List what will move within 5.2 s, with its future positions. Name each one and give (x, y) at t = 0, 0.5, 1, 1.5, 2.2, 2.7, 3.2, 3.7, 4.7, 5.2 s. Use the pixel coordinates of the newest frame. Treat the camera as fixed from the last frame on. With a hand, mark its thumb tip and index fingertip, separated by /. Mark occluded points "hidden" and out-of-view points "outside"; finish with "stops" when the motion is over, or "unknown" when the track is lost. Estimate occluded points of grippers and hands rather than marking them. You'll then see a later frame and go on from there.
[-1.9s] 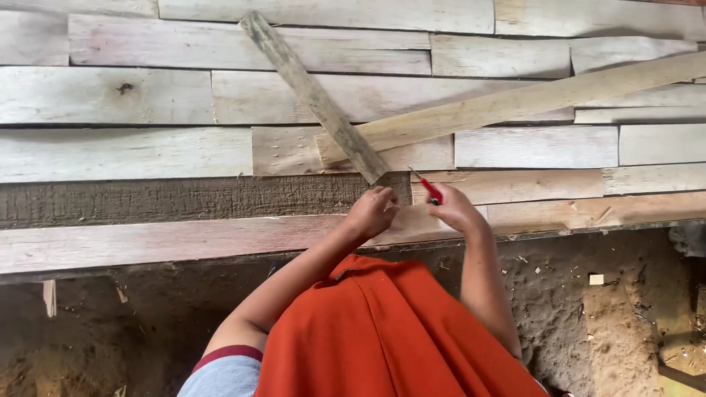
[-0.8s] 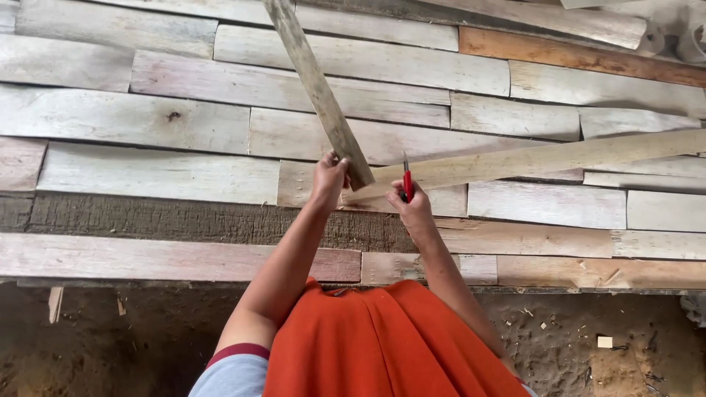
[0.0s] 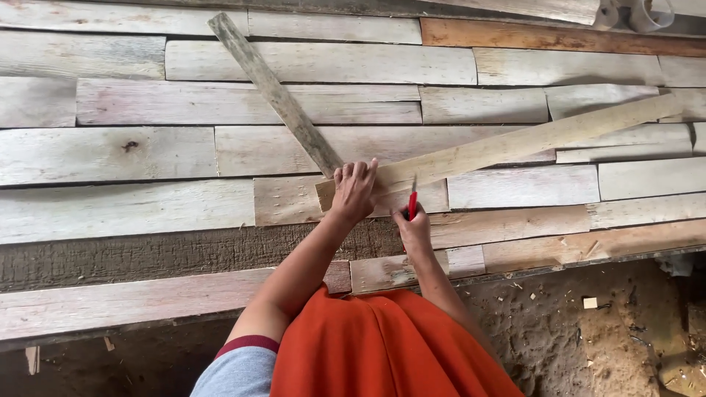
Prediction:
red utility knife: (413, 203) (491, 193) (489, 200) (413, 213) (296, 204) (243, 223) (304, 222) (305, 233) (274, 242) (304, 230)
long tan veneer strip: (507, 146) (504, 160) (423, 162) (324, 194) (138, 238) (85, 261) (98, 256) (114, 252) (86, 263) (89, 263)
left hand: (375, 200)/(374, 164) (333, 170)/(329, 183) (285, 165)/(279, 181) (277, 181)/(269, 192) (210, 204)/(209, 216) (169, 227)/(174, 228) (271, 257)/(270, 223) (286, 252)/(281, 229) (244, 260)/(252, 229) (251, 260)/(250, 232)
right hand: (392, 214)/(399, 213) (479, 177)/(489, 187) (467, 176)/(485, 188) (388, 197)/(402, 204) (284, 221)/(296, 204) (241, 237)/(248, 223) (303, 239)/(306, 224) (316, 254)/(309, 219) (280, 264)/(275, 230) (305, 242)/(304, 226)

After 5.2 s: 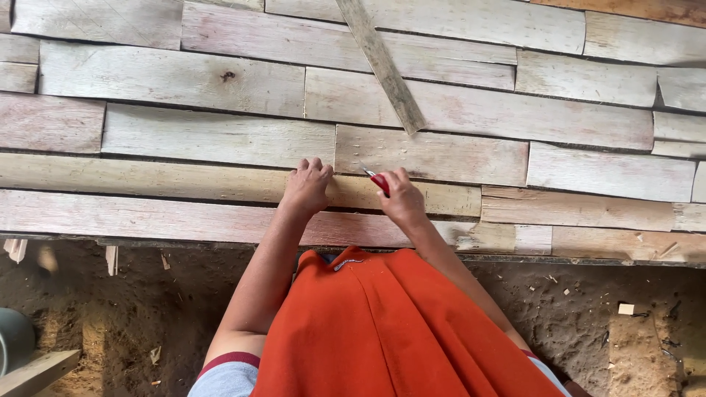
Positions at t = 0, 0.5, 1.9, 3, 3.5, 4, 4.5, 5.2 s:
red utility knife: (379, 182) (389, 184) (368, 188) (232, 181) (229, 182) (232, 184) (295, 188) (318, 190)
long tan veneer strip: (193, 181) (193, 182) (201, 181) (166, 183) (158, 179) (164, 177) (151, 175) (182, 178)
left hand: (326, 203)/(328, 176) (325, 200)/(326, 175) (317, 195)/(323, 178) (206, 182)/(197, 162) (210, 188)/(197, 161) (211, 190)/(199, 163) (257, 195)/(257, 168) (289, 197)/(295, 170)
right hand: (380, 194)/(380, 178) (383, 199)/(389, 181) (364, 199)/(367, 185) (229, 197)/(225, 173) (227, 201)/(222, 166) (230, 200)/(224, 165) (292, 200)/(295, 178) (316, 198)/(316, 176)

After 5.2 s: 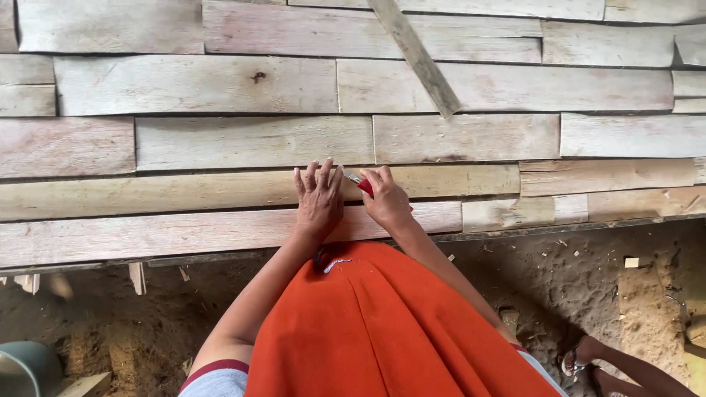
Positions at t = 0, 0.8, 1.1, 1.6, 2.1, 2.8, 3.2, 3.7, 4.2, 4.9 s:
red utility knife: (365, 186) (425, 150) (420, 134) (417, 91) (415, 86) (399, 82) (400, 82) (364, 45) (361, 28) (360, 33)
left hand: (337, 197)/(341, 169) (384, 162)/(383, 142) (382, 161)/(383, 143) (355, 117)/(347, 90) (346, 81)/(336, 56) (346, 80)/(340, 53) (346, 73)/(336, 48) (311, 21)/outside (308, 23)/(283, 2) (309, 21)/(283, 2)
right hand: (364, 195)/(362, 173) (428, 162)/(423, 145) (423, 147)/(420, 134) (412, 99)/(418, 85) (407, 93)/(416, 72) (386, 93)/(398, 62) (386, 91)/(397, 65) (356, 48)/(361, 26) (347, 35)/(358, 10) (347, 38)/(358, 13)

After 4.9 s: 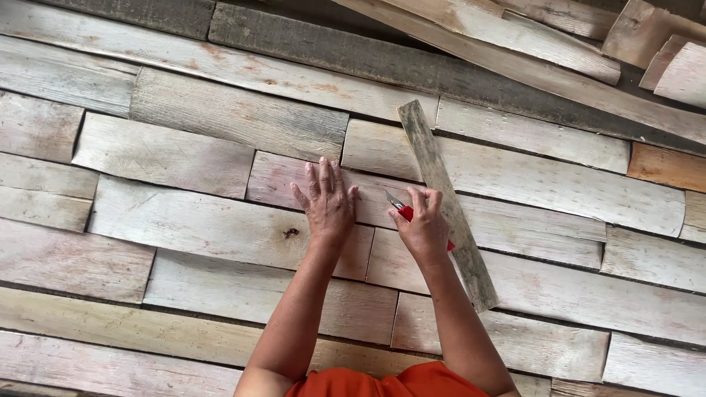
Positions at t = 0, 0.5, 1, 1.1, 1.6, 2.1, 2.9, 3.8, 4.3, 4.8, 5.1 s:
red utility knife: (406, 212) (412, 241) (400, 316) (392, 316) (315, 273) (273, 263) (250, 353) (325, 323) stops
left hand: (356, 189)/(335, 164) (361, 235)/(345, 207) (354, 329)/(343, 295) (346, 337)/(331, 302) (252, 274)/(233, 242) (237, 244)/(230, 213) (179, 285)/(181, 266) (223, 310)/(216, 290) (238, 307)/(229, 275) stops
right hand: (391, 213)/(409, 192) (401, 244)/(412, 224) (389, 322)/(396, 311) (382, 321)/(388, 313) (304, 285)/(313, 255) (261, 282)/(265, 242) (242, 372)/(243, 355) (316, 335)/(327, 322) (312, 345)/(334, 310) (311, 346)/(339, 305) (312, 344)/(342, 301)

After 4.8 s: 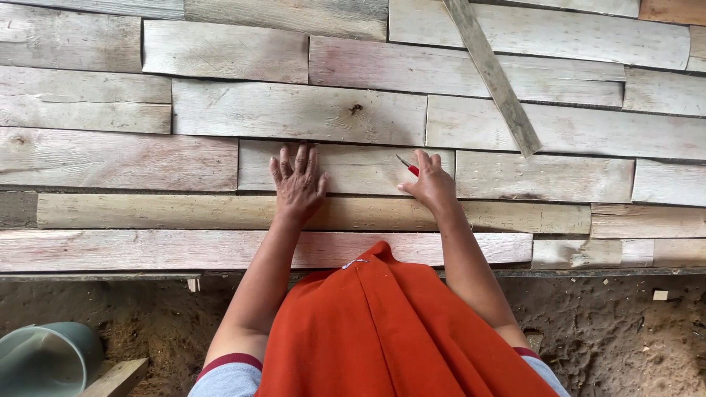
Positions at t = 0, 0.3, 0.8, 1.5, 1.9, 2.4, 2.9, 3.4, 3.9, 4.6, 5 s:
red utility knife: (413, 169) (413, 167) (412, 167) (413, 170) (412, 171) (349, 161) (203, 172) (179, 160) (175, 160) (177, 160) (182, 161)
left hand: (325, 177)/(313, 148) (329, 177)/(314, 147) (328, 177)/(313, 148) (329, 177)/(314, 149) (329, 176)/(313, 148) (262, 172)/(240, 147) (131, 160)/(110, 141) (118, 152)/(100, 133) (123, 154)/(99, 132) (115, 142)/(97, 133) (112, 144)/(93, 132)
right hand: (402, 189)/(418, 152) (402, 188)/(420, 148) (403, 187)/(419, 148) (400, 189)/(420, 149) (399, 190)/(416, 151) (342, 168)/(344, 155) (194, 182)/(198, 162) (172, 165)/(187, 159) (169, 165)/(183, 161) (172, 164)/(185, 161) (177, 165)/(189, 160)

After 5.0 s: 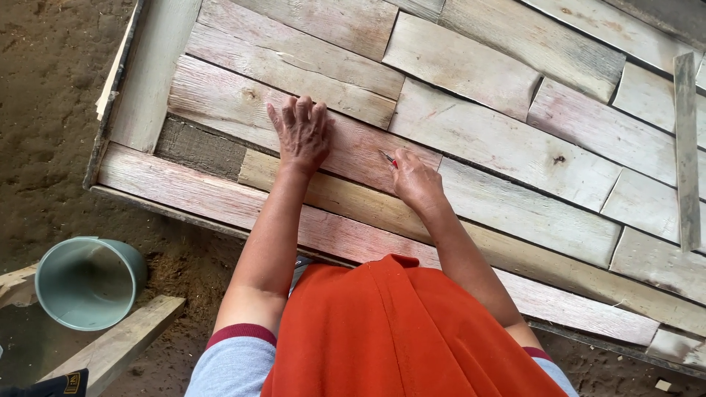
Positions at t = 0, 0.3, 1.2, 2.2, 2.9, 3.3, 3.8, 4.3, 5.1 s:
red utility knife: (394, 163) (394, 164) (391, 170) (391, 230) (412, 202) (434, 169) (434, 166) (454, 177) (455, 178)
left hand: (329, 125)/(320, 110) (334, 127)/(320, 109) (328, 148)/(316, 128) (338, 152)/(324, 124) (341, 151)/(336, 123) (348, 148)/(336, 119) (347, 150)/(337, 120) (391, 174)/(392, 148) (420, 197)/(432, 166)
right hand: (391, 167)/(398, 164) (390, 168)/(396, 163) (379, 195)/(392, 175) (389, 241)/(390, 232) (408, 212)/(407, 204) (421, 184)/(436, 154) (421, 183)/(433, 152) (439, 194)/(454, 161) (438, 195)/(456, 161)

